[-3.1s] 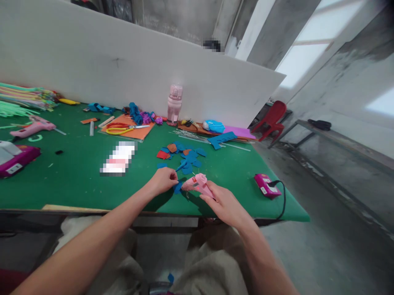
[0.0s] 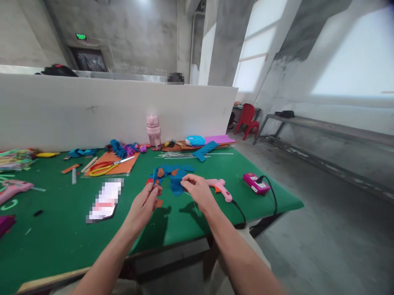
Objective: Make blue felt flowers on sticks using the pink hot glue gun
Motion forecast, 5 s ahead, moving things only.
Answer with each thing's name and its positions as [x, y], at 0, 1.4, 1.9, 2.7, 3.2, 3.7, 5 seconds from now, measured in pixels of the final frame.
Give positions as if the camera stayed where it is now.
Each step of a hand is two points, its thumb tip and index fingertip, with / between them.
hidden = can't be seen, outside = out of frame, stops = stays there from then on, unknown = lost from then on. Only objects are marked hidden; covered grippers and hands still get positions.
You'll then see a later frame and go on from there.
blue felt petal: [177, 186] [180, 188] [180, 188] [180, 189] [179, 190] [179, 189] [168, 190]
right hand: [183, 183]/[182, 186] [183, 185]/[184, 189] [184, 186]/[184, 189] [183, 186]/[184, 190] [183, 187]/[183, 191] [182, 187]/[183, 191] [168, 199]/[169, 193]

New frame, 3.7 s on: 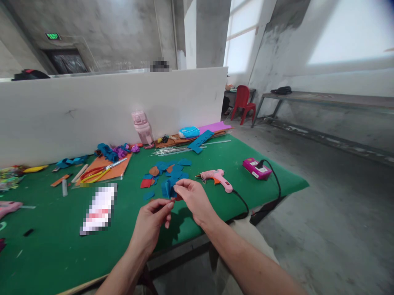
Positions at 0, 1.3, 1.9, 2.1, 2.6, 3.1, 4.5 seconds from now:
blue felt petal: [170, 190] [159, 192] stops
blue felt flower on a stick: [168, 192] [159, 195] [159, 194] stops
left hand: [174, 204]/[174, 204] [160, 198]/[162, 192] [159, 199]/[160, 196] [159, 199]/[161, 200] [159, 199]/[162, 201] [160, 199]/[162, 200] [160, 198]/[159, 198]
right hand: [173, 186]/[175, 190] [159, 202]/[160, 195] [159, 203]/[163, 192] [161, 201]/[165, 190] [161, 202]/[165, 190] [159, 203]/[165, 190] [160, 199]/[166, 196]

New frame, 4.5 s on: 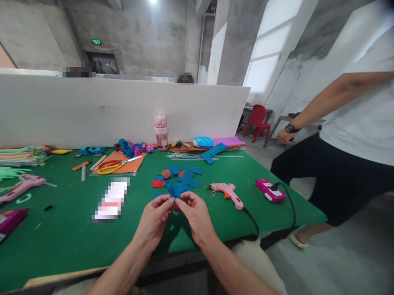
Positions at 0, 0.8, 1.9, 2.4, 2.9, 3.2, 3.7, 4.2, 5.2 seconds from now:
blue felt petal: [175, 191] [174, 191] [169, 192] [172, 191] [170, 192] [168, 193] [165, 195] [168, 193] [167, 193]
blue felt flower on a stick: [175, 193] [174, 193] [170, 194] [173, 194] [172, 194] [169, 194] stops

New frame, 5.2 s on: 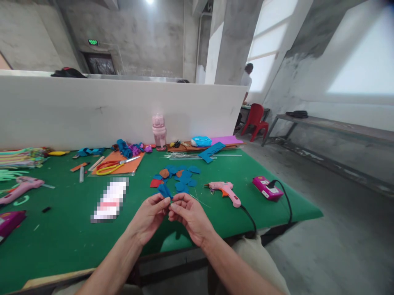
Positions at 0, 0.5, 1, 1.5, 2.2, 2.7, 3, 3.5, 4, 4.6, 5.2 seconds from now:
pink hot glue gun: [225, 189] [225, 189] [225, 189] [224, 188] [223, 187] [213, 177] [208, 178] [202, 183] [199, 188] [198, 191] [196, 191]
left hand: [171, 200]/[171, 202] [172, 200]/[172, 200] [172, 200]/[172, 202] [171, 198]/[166, 201] [173, 199]/[169, 198] [171, 198]/[168, 198] stops
right hand: [172, 206]/[175, 200] [172, 205]/[174, 202] [176, 204]/[177, 201] [213, 182]/[212, 181] [229, 195]/[232, 194] [215, 190]/[213, 184] [208, 198]/[202, 185] [201, 194]/[195, 186] [199, 201]/[193, 191] [200, 203]/[195, 195] [199, 205]/[194, 197]

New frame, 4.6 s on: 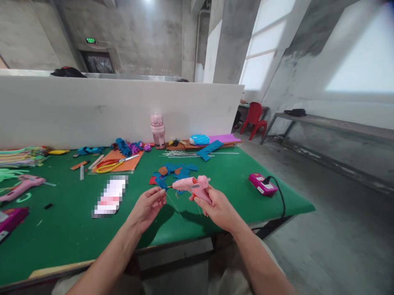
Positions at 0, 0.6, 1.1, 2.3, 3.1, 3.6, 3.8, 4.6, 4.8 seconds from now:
pink hot glue gun: [194, 186] [192, 186] [193, 187] [209, 177] [221, 184] stops
right hand: [196, 197]/[191, 190] [195, 199]/[191, 192] [195, 199]/[192, 191] [209, 184]/[206, 183] [192, 187]/[189, 185] [170, 196]/[170, 193] stops

